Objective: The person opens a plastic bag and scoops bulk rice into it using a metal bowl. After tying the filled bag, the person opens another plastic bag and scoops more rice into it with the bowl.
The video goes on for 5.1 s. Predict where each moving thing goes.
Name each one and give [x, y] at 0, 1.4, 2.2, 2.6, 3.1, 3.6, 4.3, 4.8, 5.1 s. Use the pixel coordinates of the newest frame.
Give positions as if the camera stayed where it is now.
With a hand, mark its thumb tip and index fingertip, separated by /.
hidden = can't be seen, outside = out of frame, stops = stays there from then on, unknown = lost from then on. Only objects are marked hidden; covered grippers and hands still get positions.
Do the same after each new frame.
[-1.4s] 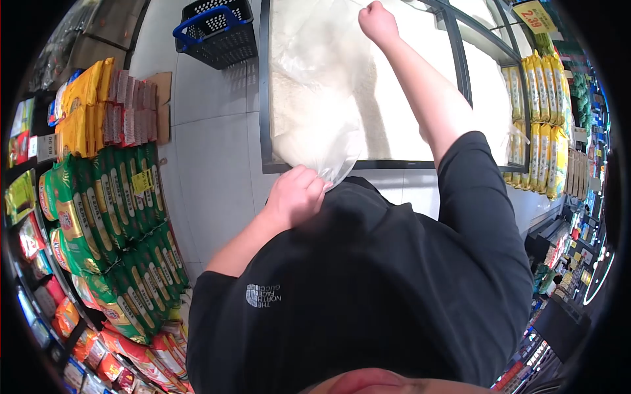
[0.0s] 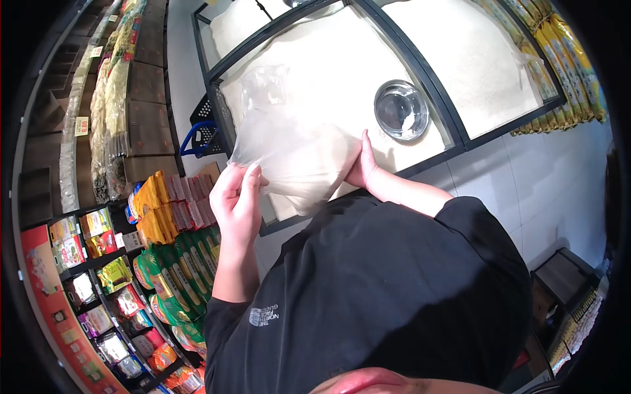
clear plastic bag: [301, 163] [321, 127] [324, 122] stops
left hand: [253, 169]/[259, 181] [265, 80]/[264, 94] stops
right hand: [364, 130]/[334, 138] [374, 141]/[356, 144] [379, 140]/[366, 137] [376, 138]/[384, 128] [374, 140]/[384, 125] [371, 141]/[383, 119] [368, 138]/[378, 117] [364, 139]/[373, 116] [362, 142]/[371, 120]

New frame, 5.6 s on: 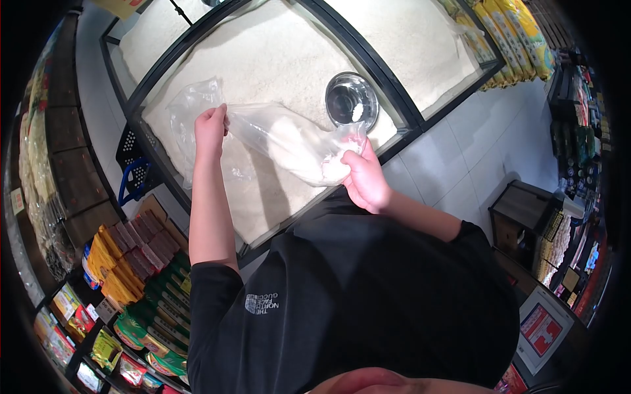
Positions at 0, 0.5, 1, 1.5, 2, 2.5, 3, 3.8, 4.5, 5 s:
clear plastic bag: [290, 142] [290, 142] [289, 141] [284, 143] [283, 134] [282, 135] [282, 134] [272, 137] [265, 136] [256, 139]
left hand: [224, 105]/[226, 119] [223, 106]/[225, 120] [221, 105]/[224, 118] [219, 115]/[223, 127] [228, 122]/[231, 133] [233, 123]/[237, 134] [242, 124]/[244, 133] [316, 163]/[291, 156] [258, 177]/[247, 172] [230, 186]/[227, 177]
right hand: [341, 157]/[341, 131] [339, 150]/[339, 124] [334, 141]/[327, 117] [326, 144]/[315, 116] [316, 135]/[308, 106] [300, 136]/[294, 109] [289, 113]/[284, 100] [284, 106]/[276, 99] [270, 88]/[267, 92] [266, 82]/[272, 79]

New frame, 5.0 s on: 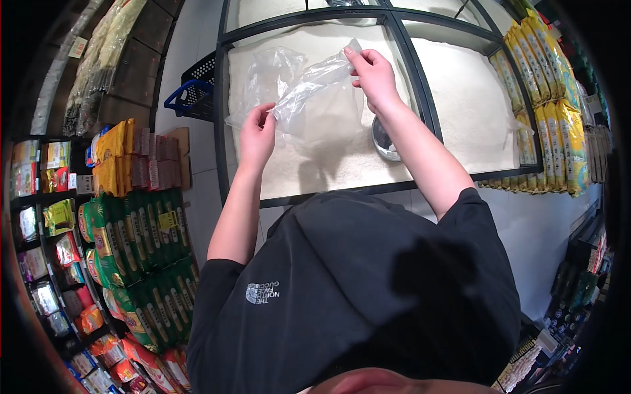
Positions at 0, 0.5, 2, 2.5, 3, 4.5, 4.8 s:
clear plastic bag: [314, 91] [303, 104] [288, 124] [244, 111] [237, 108] [219, 146] [216, 152]
left hand: [273, 114]/[274, 108] [256, 131]/[257, 126] [218, 128]/[219, 130] [205, 116]/[207, 116] [182, 123]/[184, 123] [185, 159]/[180, 157] [175, 157]/[165, 152]
right hand: [343, 53]/[347, 58] [348, 113]/[351, 105] [364, 131]/[369, 128] [280, 88]/[285, 71] [287, 59]/[293, 54] [273, 122]/[265, 118] [277, 123]/[262, 116]

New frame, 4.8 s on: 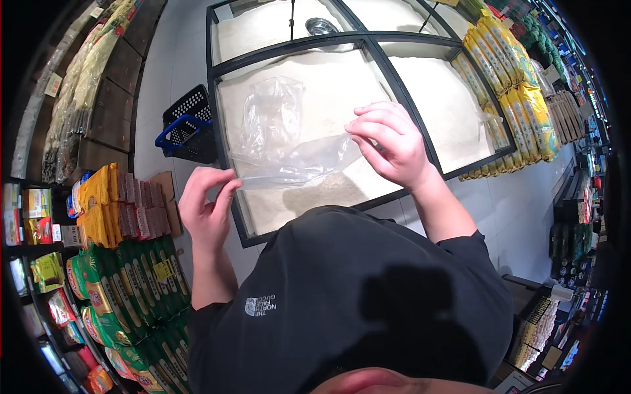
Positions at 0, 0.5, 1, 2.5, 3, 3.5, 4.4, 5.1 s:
clear plastic bag: [301, 165] [295, 162] [287, 174] [323, 191] [403, 193] [307, 208] [199, 219] [259, 204]
left hand: [236, 177]/[227, 171] [245, 124]/[240, 120] [249, 162]/[243, 157] [246, 206]/[245, 196] [244, 251]/[250, 242] [226, 253]/[224, 246] [170, 225]/[166, 219] [238, 252]/[236, 226]
right hand: [360, 136]/[354, 128] [338, 131]/[343, 122] [331, 122]/[326, 98] [347, 155]/[346, 151] [430, 224]/[432, 221] [363, 204]/[361, 200] [261, 225]/[261, 222] [271, 235]/[279, 228]

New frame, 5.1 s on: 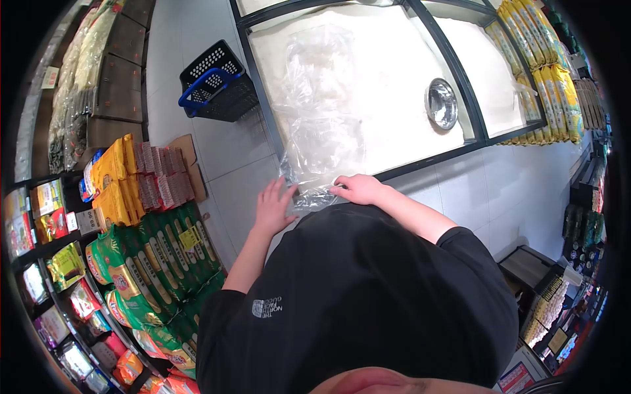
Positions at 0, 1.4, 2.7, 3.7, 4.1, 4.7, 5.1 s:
clear plastic bag: [323, 160] [300, 176] [306, 155] [306, 155] [306, 155] [334, 189] [317, 159]
black shopping basket with blue handle: [217, 84] [217, 84] [193, 73] [203, 63] [204, 54] [203, 46] [200, 43]
left hand: [293, 214]/[292, 185] [210, 248]/[208, 239] [171, 111]/[170, 95] [192, 71]/[190, 72] [191, 64]/[190, 64] [201, 48]/[202, 43] [199, 43]/[200, 39]
right hand: [334, 193]/[339, 185] [285, 167]/[297, 174] [240, 116]/[255, 102] [288, 87]/[297, 88] [301, 118]/[309, 126] [314, 212]/[318, 225] [319, 170]/[331, 183]

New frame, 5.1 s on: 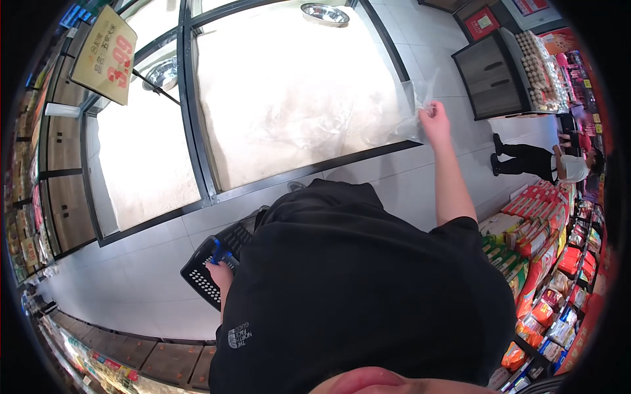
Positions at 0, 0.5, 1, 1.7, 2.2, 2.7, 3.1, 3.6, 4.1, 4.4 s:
clear plastic bag: [399, 116] [383, 105] [386, 116] [386, 116] [386, 116] [386, 116] [386, 116] [386, 116] [376, 123] [346, 126]
metal bowl: [324, 15] [324, 15] [324, 15] [323, 12] [344, 12] [330, 18] stops
black shopping basket with blue handle: [217, 262] [207, 262] [220, 240] [240, 223] [240, 223] [240, 223] [240, 223] hidden hidden hidden
left hand: [219, 262]/[212, 262] [221, 260]/[205, 250] [260, 236]/[253, 229] [288, 235]/[280, 231] [290, 227]/[283, 222] [290, 227]/[283, 222] [288, 212]/[283, 206] [287, 193]/[287, 184] [304, 180]/[309, 161] [315, 160]/[320, 140]
right hand: [420, 110]/[427, 104] [369, 124]/[378, 108] [353, 47]/[356, 34] [338, 11]/[337, 11] [366, 15]/[360, 12] [339, 19]/[338, 18] [353, 36]/[352, 24] [370, 153]/[381, 137] [368, 152]/[367, 148] [336, 161]/[333, 155]

